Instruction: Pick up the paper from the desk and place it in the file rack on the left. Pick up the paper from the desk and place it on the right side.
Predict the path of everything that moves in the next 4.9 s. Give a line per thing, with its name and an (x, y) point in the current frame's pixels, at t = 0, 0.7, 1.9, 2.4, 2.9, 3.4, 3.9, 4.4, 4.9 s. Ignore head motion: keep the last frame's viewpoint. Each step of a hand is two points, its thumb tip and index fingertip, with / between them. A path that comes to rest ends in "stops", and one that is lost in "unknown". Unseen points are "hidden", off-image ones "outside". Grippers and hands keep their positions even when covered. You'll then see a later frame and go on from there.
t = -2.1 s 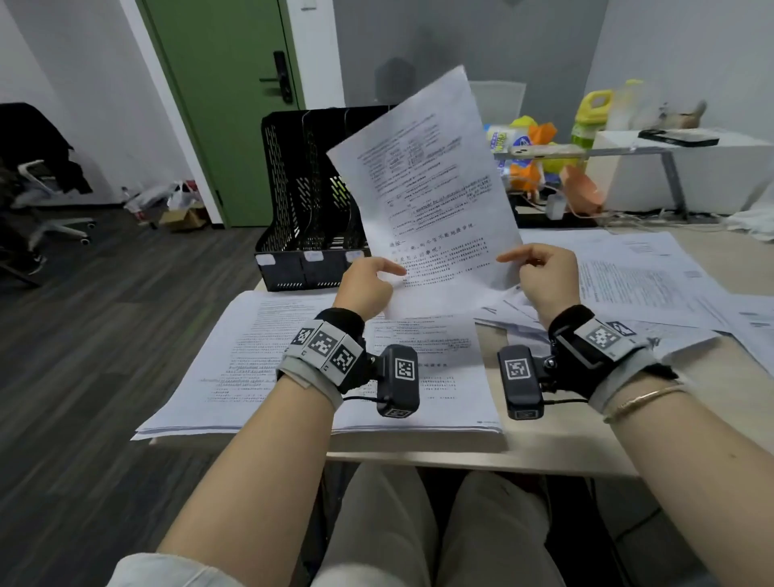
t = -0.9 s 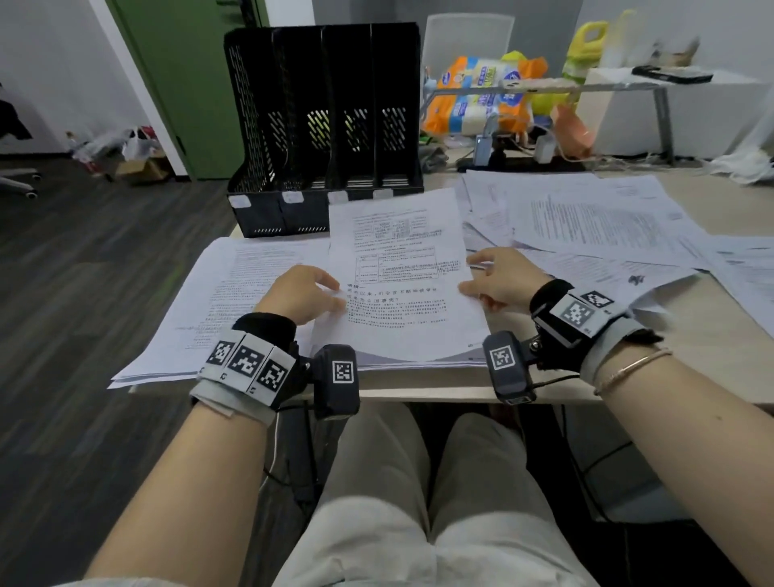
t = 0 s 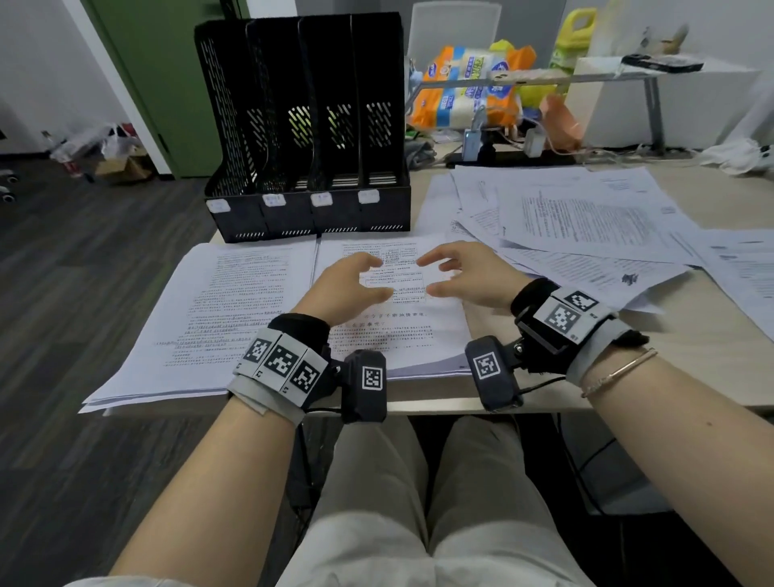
printed sheet with dense paragraphs: (587, 221) (587, 221) (568, 221) (584, 233) (606, 247) (633, 210) (727, 201) (729, 171) (595, 113)
left hand: (394, 286)/(384, 257) (519, 235)/(509, 222) (500, 252)/(489, 250) (488, 217)/(483, 230) (518, 279)/(519, 271) (545, 250)/(565, 247) (629, 236)/(641, 233) (612, 214)/(638, 196) (476, 202)/(500, 161)
right hand: (424, 286)/(415, 262) (559, 246)/(547, 232) (552, 247)/(544, 232) (650, 215)/(648, 256) (658, 298)/(648, 282) (701, 289)/(656, 264) outside/(730, 272) (759, 280)/(740, 246) (622, 228)/(631, 181)

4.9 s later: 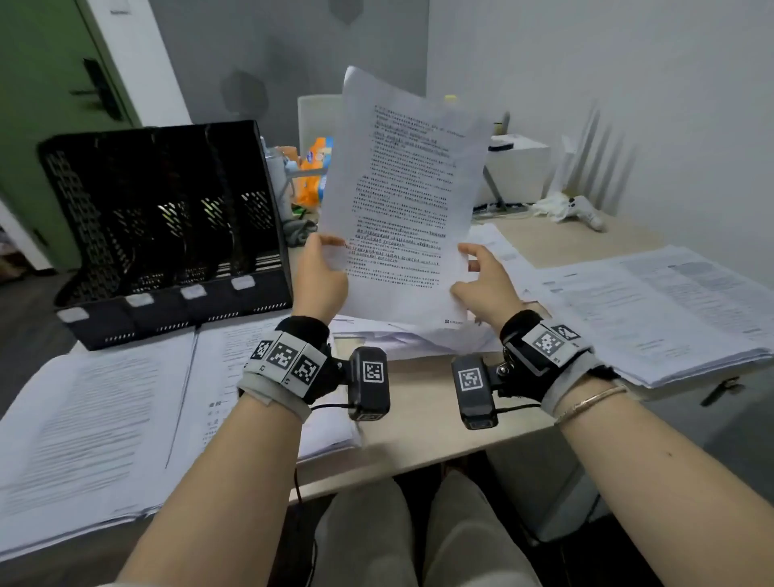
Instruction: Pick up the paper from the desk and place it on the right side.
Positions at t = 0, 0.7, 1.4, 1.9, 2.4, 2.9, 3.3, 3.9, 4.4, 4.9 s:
printed sheet with dense paragraphs: (403, 203) (192, 269) (50, 389) (81, 432) (74, 436) stops
two-column sheet with black scribble: hidden (410, 297) (410, 297) (410, 297) (410, 297) (410, 297) (410, 297) (410, 297) (414, 292) (394, 299)
left hand: (327, 282)/(343, 245) (94, 356)/(108, 303) outside outside (92, 455)/(73, 424) (144, 392)/(136, 376) (267, 325)/(263, 316) (380, 325)/(374, 319) (408, 341)/(399, 337) (396, 284)/(400, 298)
right hand: (456, 286)/(456, 246) (269, 298)/(268, 264) (135, 374)/(144, 347) (153, 412)/(166, 384) (149, 426)/(161, 402) (178, 389)/(193, 367) (288, 327)/(296, 315) (440, 344)/(448, 312) (459, 332)/(459, 340) (407, 319)/(409, 344)

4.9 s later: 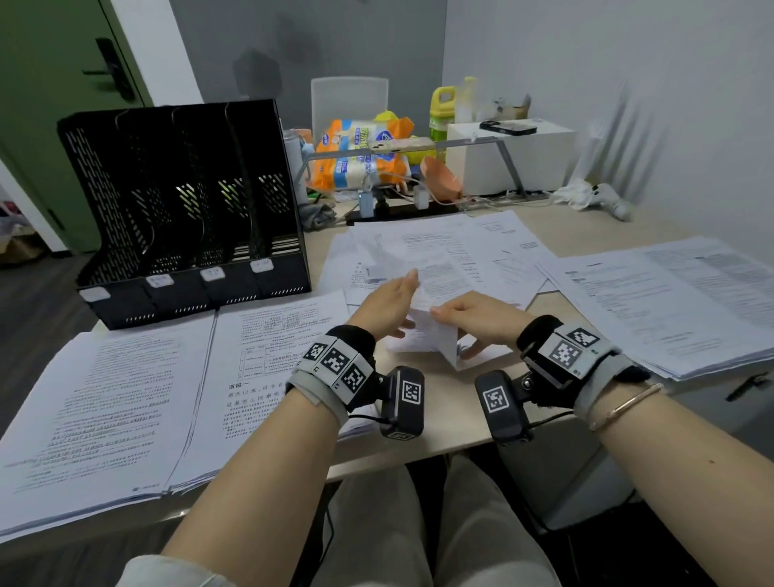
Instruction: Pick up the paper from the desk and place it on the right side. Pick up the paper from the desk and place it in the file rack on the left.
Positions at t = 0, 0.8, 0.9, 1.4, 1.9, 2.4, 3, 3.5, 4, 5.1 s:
two-column sheet with black scribble: (417, 284) (429, 245) (431, 247) (494, 243) (601, 230) (731, 229) outside (752, 287) (741, 288) (741, 288)
left hand: (420, 269)/(421, 284) (359, 294)/(384, 274) (364, 291)/(389, 271) (446, 280)/(457, 264) (559, 262)/(570, 235) (698, 292)/(709, 253) (715, 359)/(679, 314) (697, 370)/(670, 328) (713, 356)/(683, 315) (457, 260)/(450, 260)
right hand: (429, 305)/(430, 331) (466, 307)/(466, 302) (477, 304)/(476, 299) (575, 300)/(573, 276) (639, 285)/(626, 272) (739, 311)/(726, 290) outside outside outside (507, 271)/(511, 270)

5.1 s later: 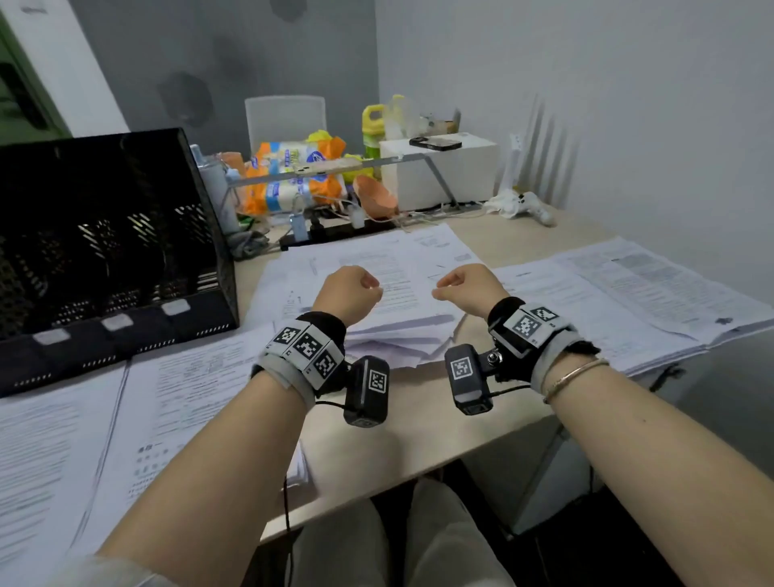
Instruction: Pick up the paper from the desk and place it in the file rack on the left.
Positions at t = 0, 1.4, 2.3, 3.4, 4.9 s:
printed sheet with dense paragraphs: (381, 278) (370, 280) (377, 232) (257, 269) outside
left hand: (380, 285)/(375, 285) (309, 320)/(332, 311) (327, 309)/(321, 271) (152, 358)/(190, 330) outside
right hand: (433, 291)/(438, 289) (434, 309)/(427, 304) (456, 290)/(450, 269) (325, 306)/(309, 281) (41, 482)/(64, 445)

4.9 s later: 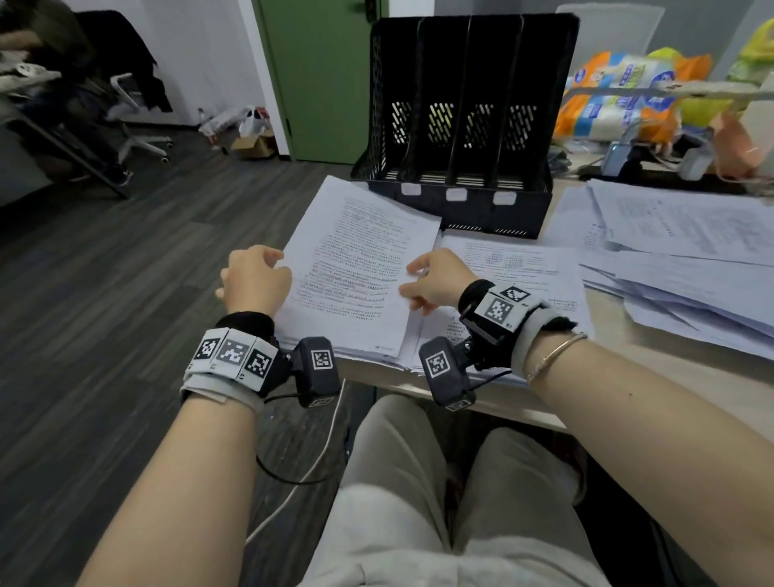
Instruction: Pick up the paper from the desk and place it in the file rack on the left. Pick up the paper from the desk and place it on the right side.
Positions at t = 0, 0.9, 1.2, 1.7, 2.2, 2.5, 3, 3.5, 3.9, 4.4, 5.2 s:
printed sheet with dense paragraphs: (353, 266) (338, 284) stops
printed sheet with table and headings: (683, 224) (683, 224) (683, 224) (683, 224) (683, 224) (700, 220) (744, 231) (712, 251) (720, 261) (732, 262) outside
left hand: (275, 269)/(281, 255) (432, 249)/(431, 237) (534, 245)/(533, 236) (638, 255)/(623, 236) (626, 258)/(622, 228) (635, 246)/(632, 234) (714, 250)/(722, 247) (772, 325)/outside (663, 280)/(666, 267) (645, 290)/(630, 295) (688, 260)/(651, 242)
right hand: (402, 291)/(410, 273) (464, 244)/(472, 248) (569, 243)/(571, 246) (694, 268)/(690, 262) (677, 318)/(679, 280) (677, 320)/(690, 280) (749, 278)/(743, 260) (758, 311)/(750, 313) (731, 317)/(737, 316) outside outside

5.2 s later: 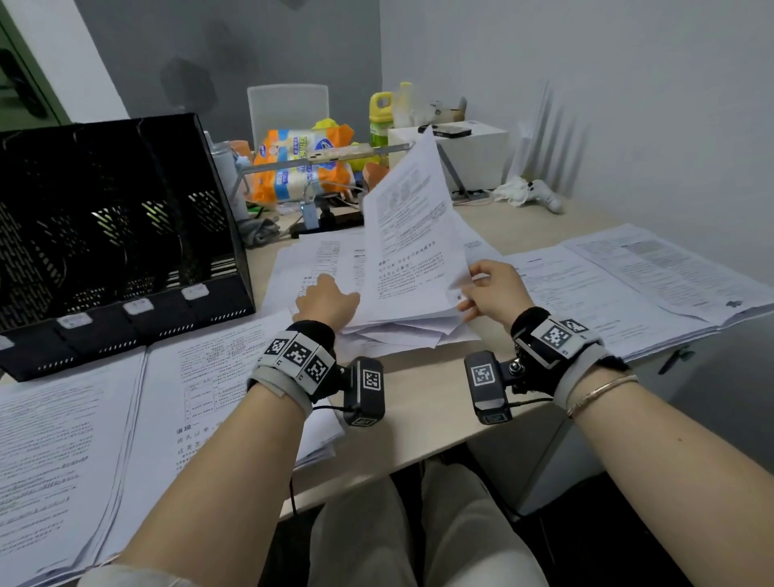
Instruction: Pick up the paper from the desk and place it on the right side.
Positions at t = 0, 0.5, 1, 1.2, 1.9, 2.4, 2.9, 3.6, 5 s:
printed sheet with table and headings: (411, 240) (421, 234) (402, 238) (363, 243) (196, 283) (191, 388) (194, 404) stops
left hand: (354, 295)/(332, 286) (375, 274)/(354, 273) (362, 273)/(353, 272) (326, 283)/(320, 274) (131, 357)/(135, 321) (115, 405)/(96, 374) (200, 417)/(187, 406) (323, 329)/(310, 319) (337, 284)/(333, 298)
right hand: (470, 292)/(460, 284) (498, 281)/(484, 275) (483, 287)/(465, 277) (443, 287)/(437, 281) (298, 307)/(296, 282) (283, 371)/(280, 351) (284, 391)/(280, 363) (379, 306)/(369, 299) (404, 312)/(396, 312)

